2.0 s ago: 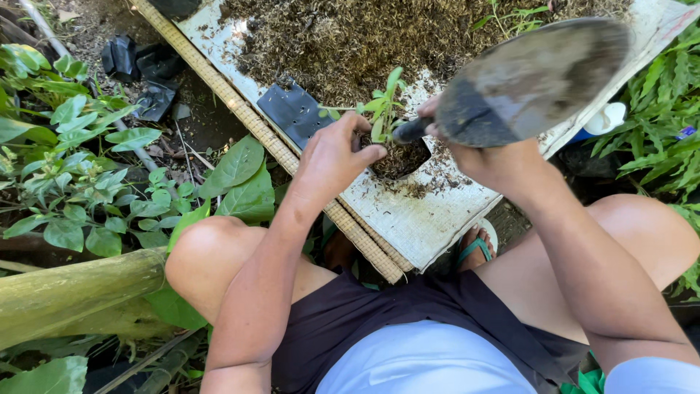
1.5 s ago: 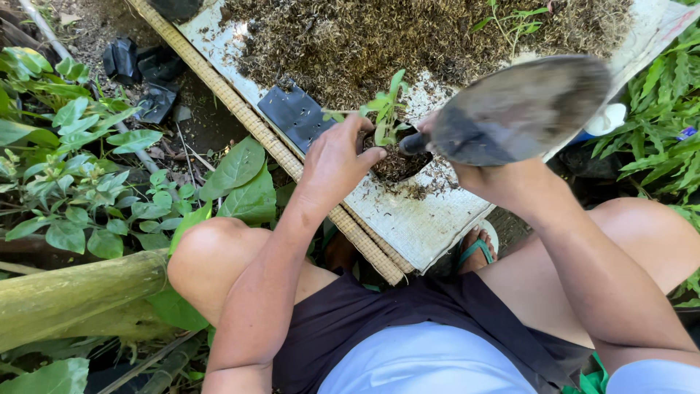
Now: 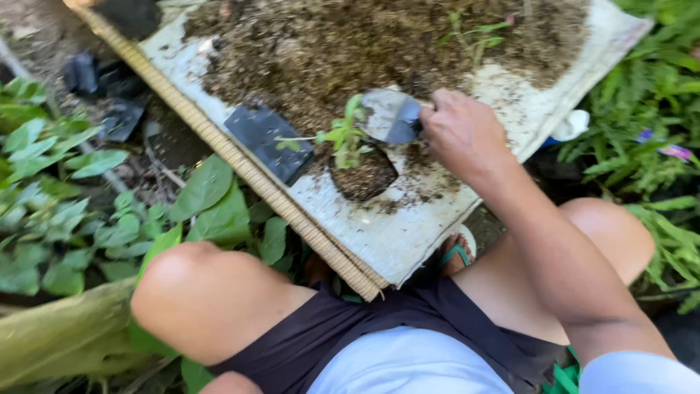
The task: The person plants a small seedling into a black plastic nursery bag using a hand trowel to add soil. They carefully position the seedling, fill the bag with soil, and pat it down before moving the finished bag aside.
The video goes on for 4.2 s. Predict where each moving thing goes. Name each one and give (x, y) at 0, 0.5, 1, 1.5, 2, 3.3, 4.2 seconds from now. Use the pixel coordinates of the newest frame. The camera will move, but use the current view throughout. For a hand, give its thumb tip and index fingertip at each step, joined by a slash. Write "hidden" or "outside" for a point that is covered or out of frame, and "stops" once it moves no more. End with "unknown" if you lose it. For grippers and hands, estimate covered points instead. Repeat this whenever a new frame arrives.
metal hand trowel with black handle: (409, 118) (402, 116) (416, 108) (415, 103) (449, 125) (469, 123) (439, 110)
right hand: (433, 123)/(438, 125) (424, 120)/(429, 120) (431, 124)/(436, 113) (433, 109)/(437, 107) (469, 141)/(472, 111) (487, 144)/(504, 115) (458, 118)/(464, 109)

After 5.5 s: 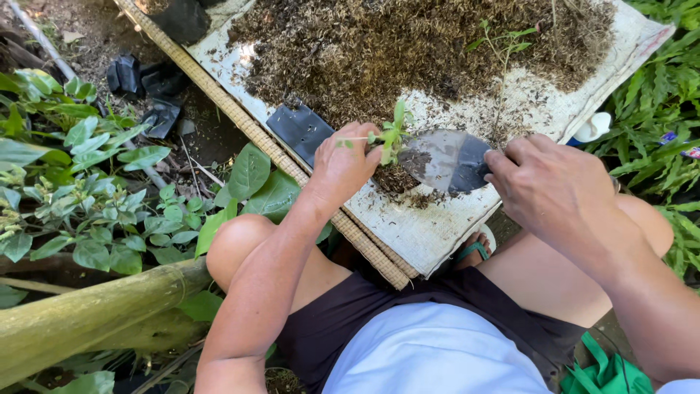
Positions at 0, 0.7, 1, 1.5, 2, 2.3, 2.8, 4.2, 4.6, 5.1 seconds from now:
metal hand trowel with black handle: (468, 163) (426, 122) (450, 115) (513, 135) (467, 176) (489, 182) (482, 161) (466, 176) (468, 179) (481, 127)
black nursery bag with soil and seedling: (395, 173) (395, 169) (403, 160) (405, 143) (409, 144) (409, 143) (398, 140) (399, 140) (405, 137) (401, 144)
left hand: (383, 147)/(380, 145) (368, 161)/(364, 170) (374, 152)/(377, 160) (378, 145)/(380, 156) (383, 159)/(386, 151) (382, 163)/(382, 156) (389, 176)/(396, 147) (381, 145)/(365, 148) (385, 139)/(368, 150) (379, 138)/(371, 151)
right hand: (498, 171)/(508, 174) (444, 130)/(450, 129) (466, 123)/(467, 117) (538, 139)/(542, 120) (496, 174)/(495, 166) (521, 194)/(519, 173) (504, 170)/(521, 168) (490, 186)/(502, 188) (486, 191)/(501, 189) (496, 134)/(501, 135)

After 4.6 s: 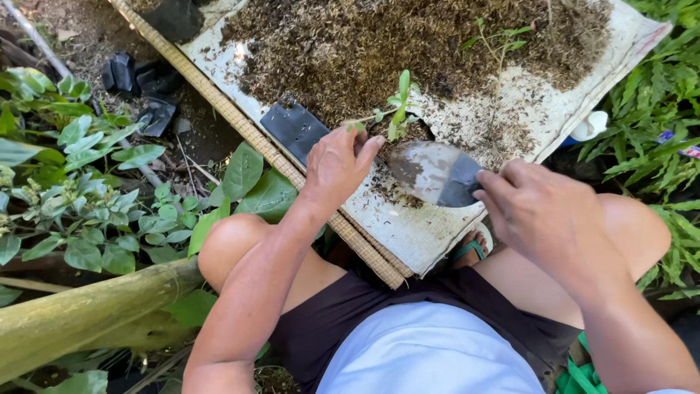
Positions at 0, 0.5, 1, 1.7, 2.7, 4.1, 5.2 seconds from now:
metal hand trowel with black handle: (459, 178) (475, 125) (430, 103) (467, 110) (442, 115) (451, 118) (451, 118)
left hand: (377, 138)/(361, 149) (371, 137)/(363, 150) (372, 139)/(364, 148) (376, 120)/(368, 122) (363, 147)/(392, 121) (360, 164)/(383, 126) (366, 183)/(380, 145)
right hand: (477, 190)/(492, 189) (488, 133)/(494, 134) (446, 108)/(455, 121) (483, 123)/(489, 112) (456, 124)/(467, 125) (416, 133)/(412, 108) (399, 182)/(402, 136)

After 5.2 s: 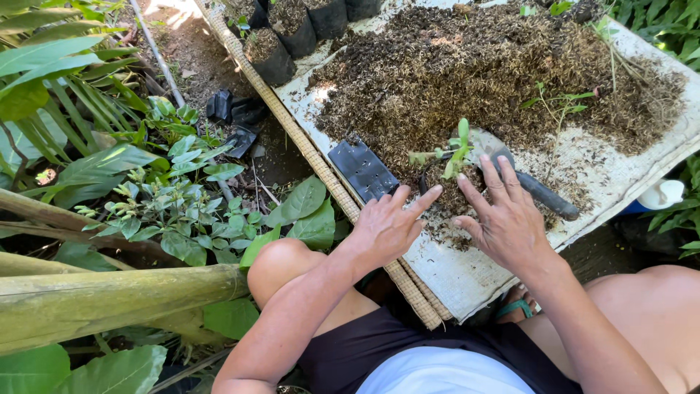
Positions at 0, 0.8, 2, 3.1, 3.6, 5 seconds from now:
left hand: (421, 217)/(438, 185) (442, 232)/(456, 198) (445, 204)/(444, 163) (441, 234)/(445, 193) (438, 230)/(441, 188) (409, 187)/(399, 174)
right hand: (452, 221)/(460, 180) (452, 227)/(456, 181) (459, 220)/(465, 167) (450, 238)/(452, 190) (450, 215)/(454, 162) (440, 213)/(474, 148)

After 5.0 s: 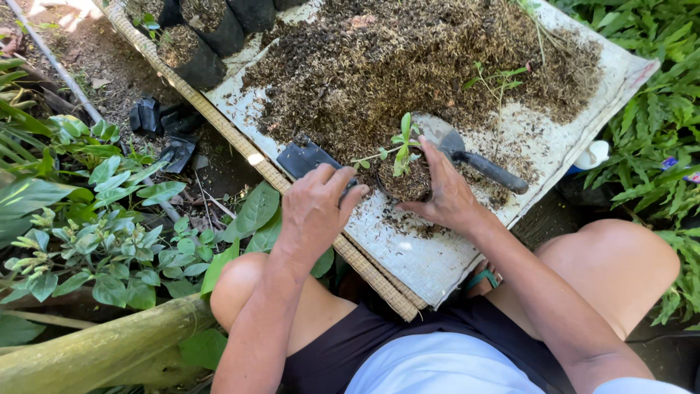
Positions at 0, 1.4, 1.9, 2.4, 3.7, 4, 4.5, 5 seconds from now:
black nursery bag with soil and seedling: (404, 177) outside outside hidden hidden hidden hidden hidden
flat empty black nursery bag: (306, 161) (306, 161) (306, 161) (306, 161) (306, 161) (306, 161) (322, 200) (319, 193)
left hand: (365, 188)/(353, 174) (385, 213)/(379, 197) (382, 226)/(375, 205) (375, 227)/(364, 214) (476, 183)/(494, 143) (342, 142)/(376, 122) (272, 152)/(282, 172) (272, 157)/(286, 169)
right hand: (400, 206)/(423, 136) outside outside outside (434, 59)/(427, 75) (362, 179)/(354, 175) (337, 216)/(325, 197) (338, 216)/(327, 199)

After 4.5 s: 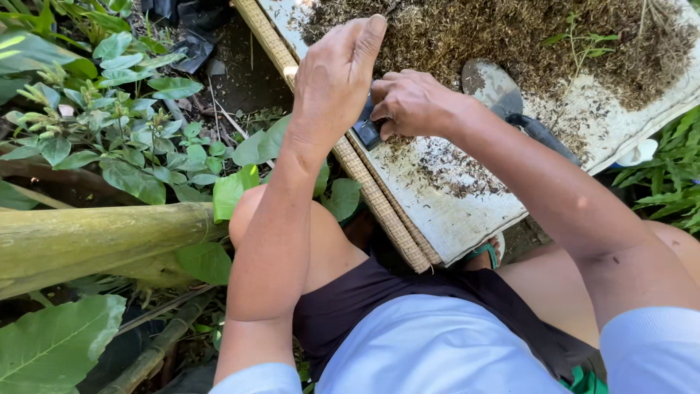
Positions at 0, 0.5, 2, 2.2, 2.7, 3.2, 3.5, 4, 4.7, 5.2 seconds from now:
flat empty black nursery bag: (366, 123) (365, 114) (353, 97) (352, 94) (355, 95) (412, 15) (431, 115) (509, 125) (525, 104) (485, 109)
left hand: (378, 22)/(365, 61) (369, 32)/(362, 63) (355, 148)/(367, 123) (357, 150)/(364, 132) (363, 150)/(366, 124) (393, 122)/(380, 126) (442, 81)/(439, 83) (530, 87)/(539, 87) (512, 84)/(513, 85) (491, 68)/(491, 75)
right hand: (381, 142)/(371, 119) (383, 141)/(373, 122) (376, 99)/(379, 104) (376, 115)/(371, 112) (366, 84)/(366, 88) outside/(444, 21) (449, 160)/(447, 150) (533, 108)/(539, 108) (573, 78)/(564, 84) (516, 97)/(506, 92)

